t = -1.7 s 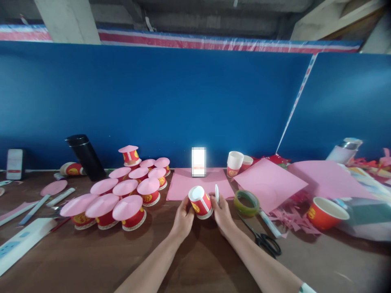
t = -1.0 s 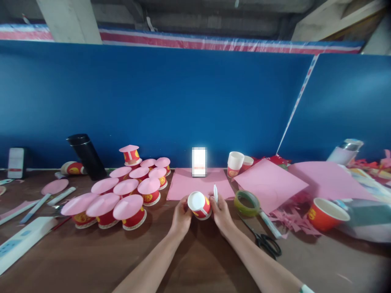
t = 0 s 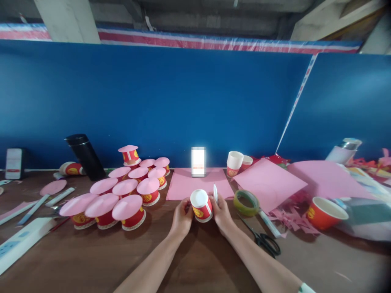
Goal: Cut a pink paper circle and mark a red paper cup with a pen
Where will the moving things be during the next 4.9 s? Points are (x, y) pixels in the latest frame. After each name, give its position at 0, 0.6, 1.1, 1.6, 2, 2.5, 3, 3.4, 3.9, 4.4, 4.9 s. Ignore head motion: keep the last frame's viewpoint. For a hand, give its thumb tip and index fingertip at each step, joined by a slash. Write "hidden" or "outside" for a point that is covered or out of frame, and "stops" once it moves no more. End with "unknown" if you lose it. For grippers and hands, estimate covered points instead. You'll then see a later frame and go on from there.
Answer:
red paper cup: (202, 206) (203, 208) (204, 207) (205, 204) (205, 205) (201, 203) (196, 200) (194, 198) stops
white marker pen: (215, 194) (217, 194) (217, 194) (217, 194) (217, 194) (215, 194) (212, 196) (210, 198) stops
left hand: (197, 205)/(198, 199) (198, 206)/(199, 200) (199, 206)/(199, 200) (199, 206)/(197, 202) (197, 207)/(198, 202) (208, 215)/(200, 197) (200, 205)/(198, 196) (193, 200)/(192, 195) (193, 199)/(193, 193) (193, 199)/(193, 193) (189, 198)/(189, 192)
right hand: (210, 196)/(209, 195) (212, 195)/(209, 195) (212, 195)/(209, 195) (214, 194)/(209, 197) (214, 194)/(208, 197) (210, 197)/(208, 196) (207, 198)/(204, 198) (206, 201)/(202, 199) stops

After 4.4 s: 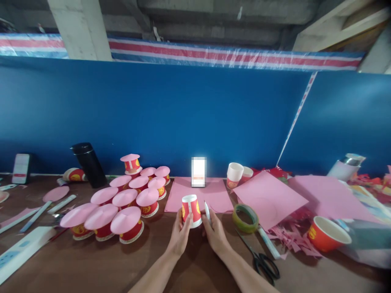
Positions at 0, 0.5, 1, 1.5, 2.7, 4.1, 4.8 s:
white marker pen: (207, 212) (207, 214) (210, 212) (212, 205) (216, 215) (212, 216) (215, 226)
left hand: (192, 214)/(191, 207) (187, 213)/(188, 205) (190, 214)/(188, 207) (180, 208)/(185, 206) (181, 206)/(191, 206) (186, 209)/(196, 207) (184, 208)/(190, 206)
right hand: (203, 215)/(199, 215) (202, 217)/(201, 217) (212, 215)/(206, 213) (214, 213)/(209, 208) (212, 215)/(209, 206) (206, 218)/(203, 213) (211, 225)/(204, 220)

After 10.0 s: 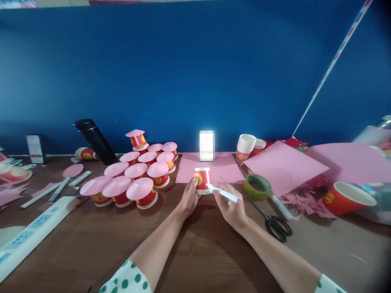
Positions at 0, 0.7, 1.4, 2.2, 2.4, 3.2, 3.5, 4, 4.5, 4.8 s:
white marker pen: (223, 193) (224, 191) (226, 189) (226, 190) (226, 190) (227, 189) (228, 189) (228, 189) (226, 191) (232, 190)
right hand: (217, 191)/(212, 188) (218, 189)/(213, 187) (220, 189)/(215, 186) (220, 189)/(216, 186) (220, 189)/(215, 186) (221, 188)/(217, 184) (221, 187)/(218, 185) (222, 187)/(218, 188) (220, 188)/(217, 194) (224, 187)/(220, 191)

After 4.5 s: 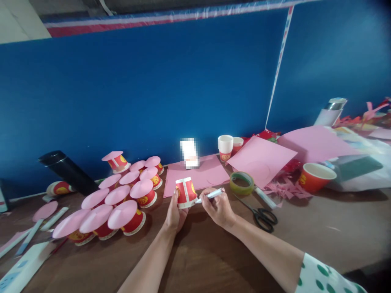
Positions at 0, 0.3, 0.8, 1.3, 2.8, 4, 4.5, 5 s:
white marker pen: (210, 196) (214, 194) (206, 206) (205, 205) (206, 204) (205, 204) (205, 204) (206, 201)
right hand: (203, 195)/(201, 201) (207, 193)/(204, 198) (199, 205)/(193, 200) (200, 203)/(195, 199) (199, 203)/(197, 200) (199, 203)/(194, 201) (199, 201)/(195, 201) (200, 199)/(196, 199)

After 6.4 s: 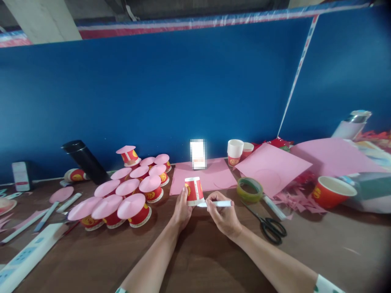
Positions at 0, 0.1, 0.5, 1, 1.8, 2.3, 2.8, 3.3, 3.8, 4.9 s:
right hand: (208, 202)/(209, 206) (208, 201)/(209, 206) (207, 202)/(209, 207) (207, 202)/(209, 206) (210, 199)/(212, 206) (211, 197)/(214, 204) (212, 195)/(214, 203) (212, 197)/(210, 195) (207, 203)/(201, 199) (207, 205)/(206, 204)

